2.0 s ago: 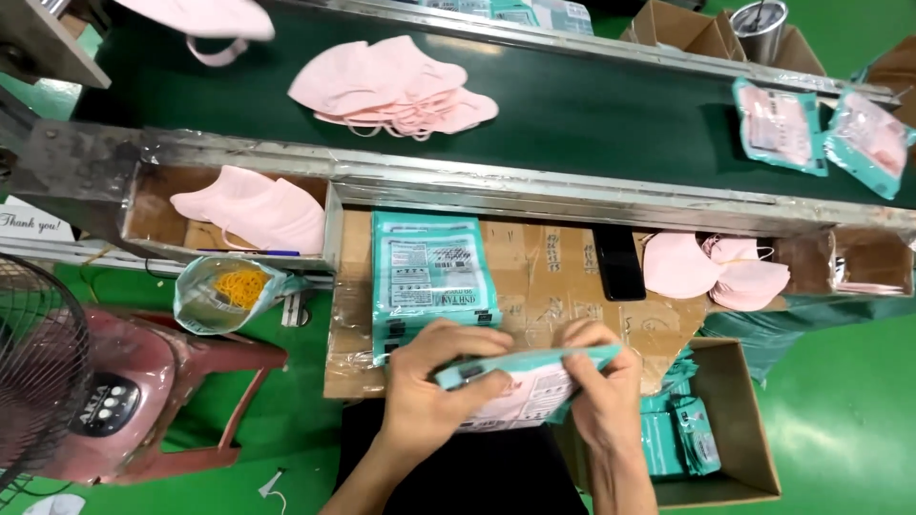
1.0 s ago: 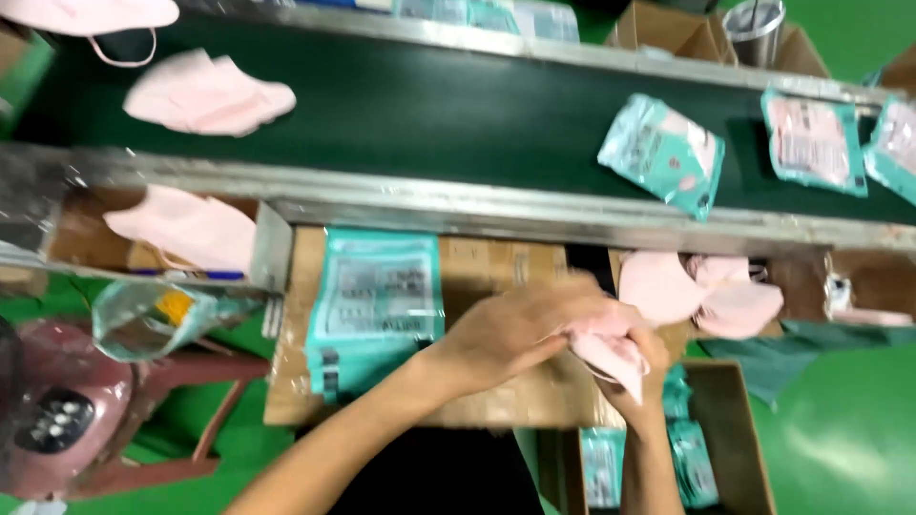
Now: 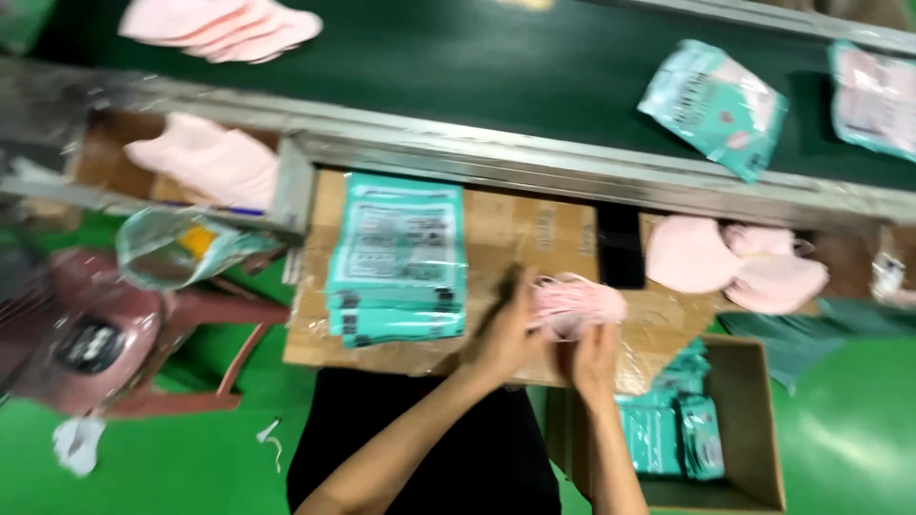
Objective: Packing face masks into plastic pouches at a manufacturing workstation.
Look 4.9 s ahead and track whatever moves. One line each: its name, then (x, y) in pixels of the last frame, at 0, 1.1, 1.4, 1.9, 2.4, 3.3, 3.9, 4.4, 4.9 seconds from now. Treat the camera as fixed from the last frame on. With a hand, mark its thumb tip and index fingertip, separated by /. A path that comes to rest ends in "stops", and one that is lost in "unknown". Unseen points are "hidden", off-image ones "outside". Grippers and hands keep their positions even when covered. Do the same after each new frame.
teal mask pouch: (401, 240) (412, 243) (469, 249) (457, 254) (495, 253) (457, 375) (515, 349) (713, 18) (713, 18)
stack of pink masks: (575, 306) (461, 315) (480, 341) (511, 325) (533, 248) hidden hidden hidden hidden
left hand: (552, 331)/(533, 271) (428, 296)/(425, 289) (440, 302)/(447, 285) (478, 321)/(468, 286) (544, 407)/(549, 383) (422, 342)/(431, 332) (515, 325)/(513, 306) (563, 343)/(575, 296) (553, 381)/(568, 363)
right hand: (588, 326)/(591, 305) (489, 306)/(498, 287) (496, 318)/(509, 310) (516, 306)/(545, 280) (552, 324)/(543, 316) (573, 350)/(573, 352) (556, 324)/(562, 331) (686, 206)/(716, 183) outside

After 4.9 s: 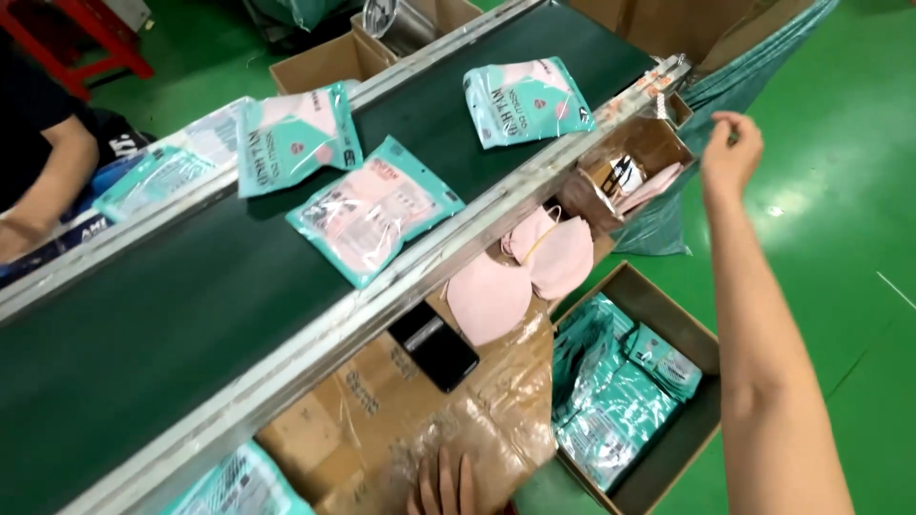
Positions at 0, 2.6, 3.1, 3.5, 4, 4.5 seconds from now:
stack of pink masks: outside outside outside outside outside (118, 307)
pile of empty teal pouches: (236, 489) (236, 489) outside outside outside outside
right hand: (722, 121)/(712, 117) (421, 476)/(409, 462) (332, 435)/(319, 422) (291, 501)/(297, 464) (316, 462)/(301, 455) (383, 425)/(371, 406)

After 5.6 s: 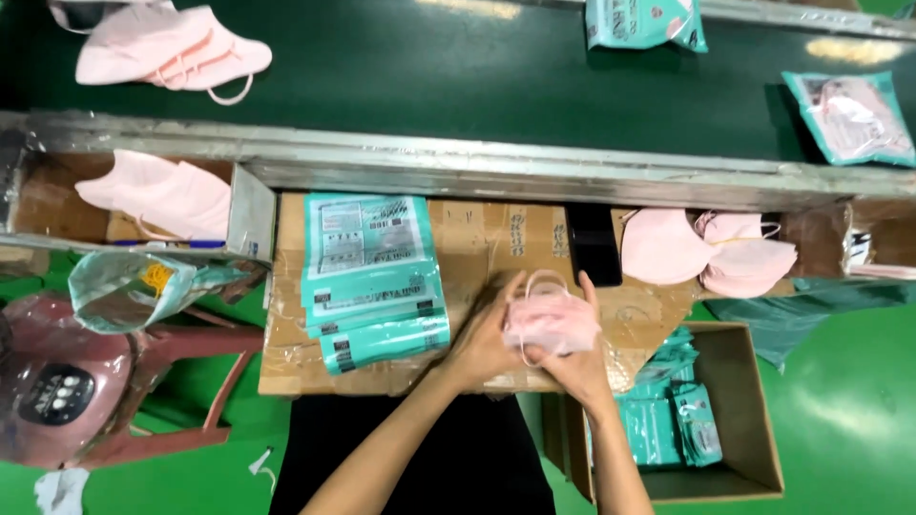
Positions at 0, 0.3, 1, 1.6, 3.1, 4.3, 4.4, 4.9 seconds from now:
teal mask pouch: (368, 246) (368, 246) (338, 240) (439, 227) (474, 365) (478, 373) (480, 357) (529, 302)
stack of pink masks: (551, 320) (542, 309) (409, 304) (431, 363) hidden hidden hidden hidden
left hand: (535, 353)/(516, 269) (520, 341)/(511, 288) (387, 270)/(386, 265) (389, 314)/(349, 279) (412, 334)/(413, 319) (451, 352)/(451, 334) (445, 344)/(446, 333) (492, 284)/(471, 227)
right hand: (528, 345)/(534, 313) (573, 310)/(576, 285) (452, 265)/(458, 244) (482, 296)/(492, 287) (559, 311)/(556, 304) (513, 338)/(510, 331) (506, 339)/(505, 327) (553, 276)/(559, 269)

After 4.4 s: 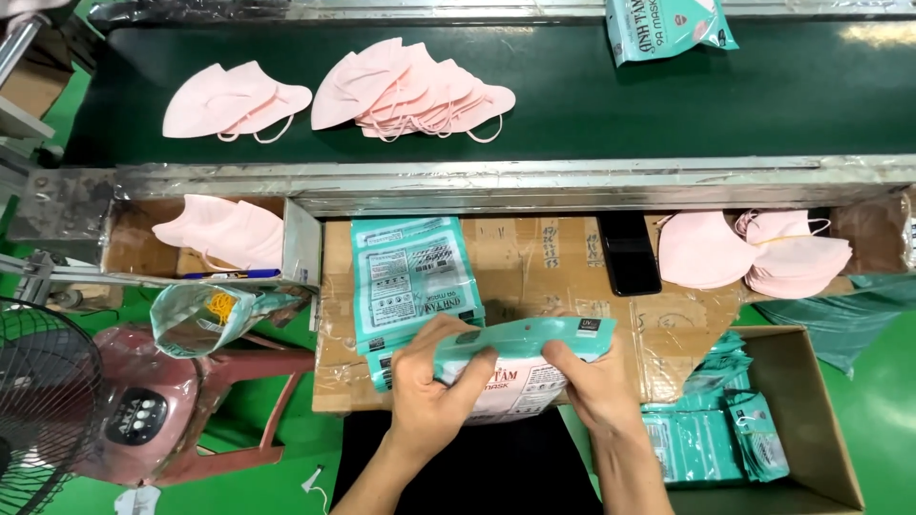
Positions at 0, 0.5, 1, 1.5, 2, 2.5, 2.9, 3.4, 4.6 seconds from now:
teal mask pouch: (522, 369) (567, 313) (685, 104) stops
teal mask pouch: (414, 279) (414, 279) (414, 279) (414, 279) (414, 279) (414, 279) (414, 288) (416, 284) (459, 278)
stack of pink masks: (411, 92) (411, 92) (447, 93) (613, 337) (599, 349) (619, 319) (548, 318) (473, 370) (486, 298)
left hand: (490, 357)/(490, 346) (529, 297)/(506, 246) (488, 134)/(498, 113) (595, 395)/(562, 287) (584, 391)/(565, 301) (437, 338)/(442, 320) (418, 352)/(428, 335) (436, 338)/(436, 328) (497, 365)/(494, 339)
right hand: (547, 350)/(545, 338) (588, 286)/(593, 279) (589, 252)/(603, 220) (610, 367)/(644, 306) (572, 378)/(636, 304) (642, 324)/(633, 305) (583, 303)/(573, 275) (497, 336)/(496, 316) (518, 357)/(504, 342)

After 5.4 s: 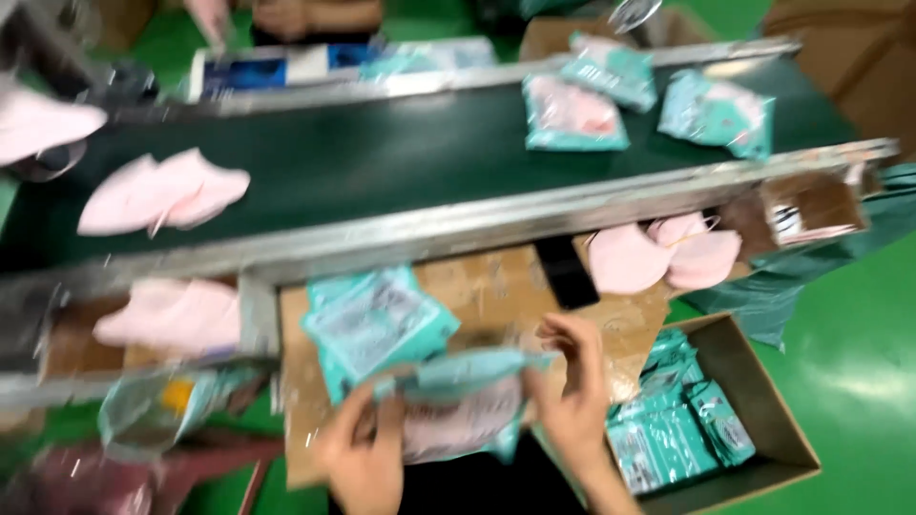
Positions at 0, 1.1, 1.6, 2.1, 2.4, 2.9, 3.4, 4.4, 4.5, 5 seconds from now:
teal mask pouch: (611, 72) (611, 72) (626, 98) (652, 142) stops
teal mask pouch: (458, 401) (467, 339) (617, 138) stops
stack of pink masks: (162, 193) (162, 193) (162, 193) (162, 193) (162, 193) (162, 193) (162, 193) (162, 193) (162, 193) (339, 165)
pile of empty teal pouches: (372, 332) (372, 332) (372, 332) (372, 332) (381, 336) (379, 354) stops
small bunch of pink masks: (172, 316) (172, 316) (172, 316) (172, 316) (172, 316) (172, 316) (172, 316) (232, 330) (228, 338) (194, 352)
left hand: (405, 407)/(402, 382) (399, 378)/(396, 369) unknown
right hand: (526, 368)/(543, 340) (496, 322)/(506, 317) (621, 136)/(633, 142) (651, 173)/(673, 163) (500, 277)/(491, 269) (435, 310)/(438, 298) (430, 304)/(427, 298) (471, 307)/(452, 298) (472, 310)/(452, 299) (484, 330)/(472, 320)

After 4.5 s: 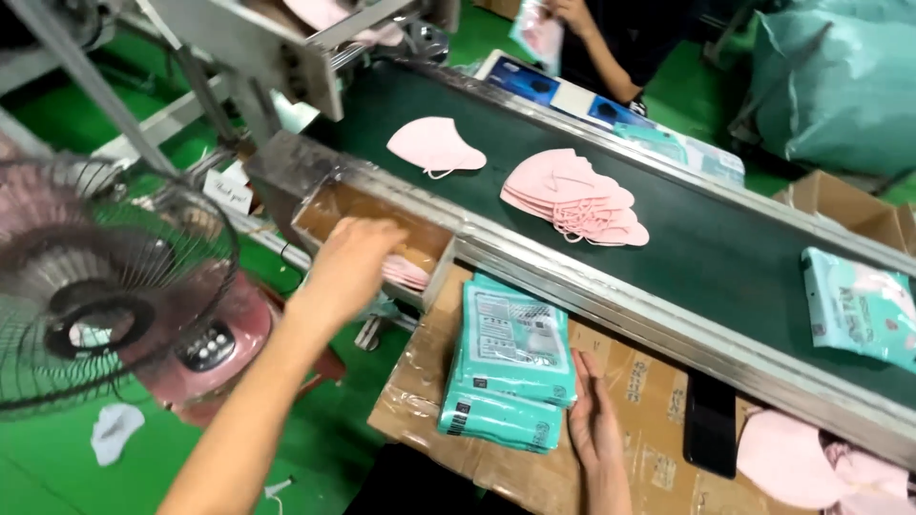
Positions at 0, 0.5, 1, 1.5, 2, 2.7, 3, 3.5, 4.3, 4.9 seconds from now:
teal mask pouch: (515, 339) (515, 339) (515, 339) (515, 339) (515, 339) (515, 339) (511, 335) (517, 340) (557, 365) (607, 439)
stack of pink masks: (572, 197) (576, 181) (705, 489) (673, 480) (659, 484) (668, 464) (640, 429) (549, 425) (596, 431) hidden
small bunch of pink masks: (402, 270) (374, 263) stops
left hand: (392, 254)/(417, 240) (600, 229)/(616, 204) outside/(679, 409) (639, 514)/(641, 416) (637, 500)/(638, 424) (612, 478)/(622, 423) (506, 379)/(516, 373) (528, 380)/(536, 371) (555, 422)/(542, 398) outside/(623, 482)
right hand: (600, 378)/(584, 354) (602, 405)/(593, 386) (684, 509)/(713, 476) (645, 506)/(736, 468) (652, 509)/(701, 477) (685, 486)/(686, 466) (665, 435)/(656, 410) (571, 406)/(566, 401) (617, 432)/(647, 416) (631, 489)/(648, 469)

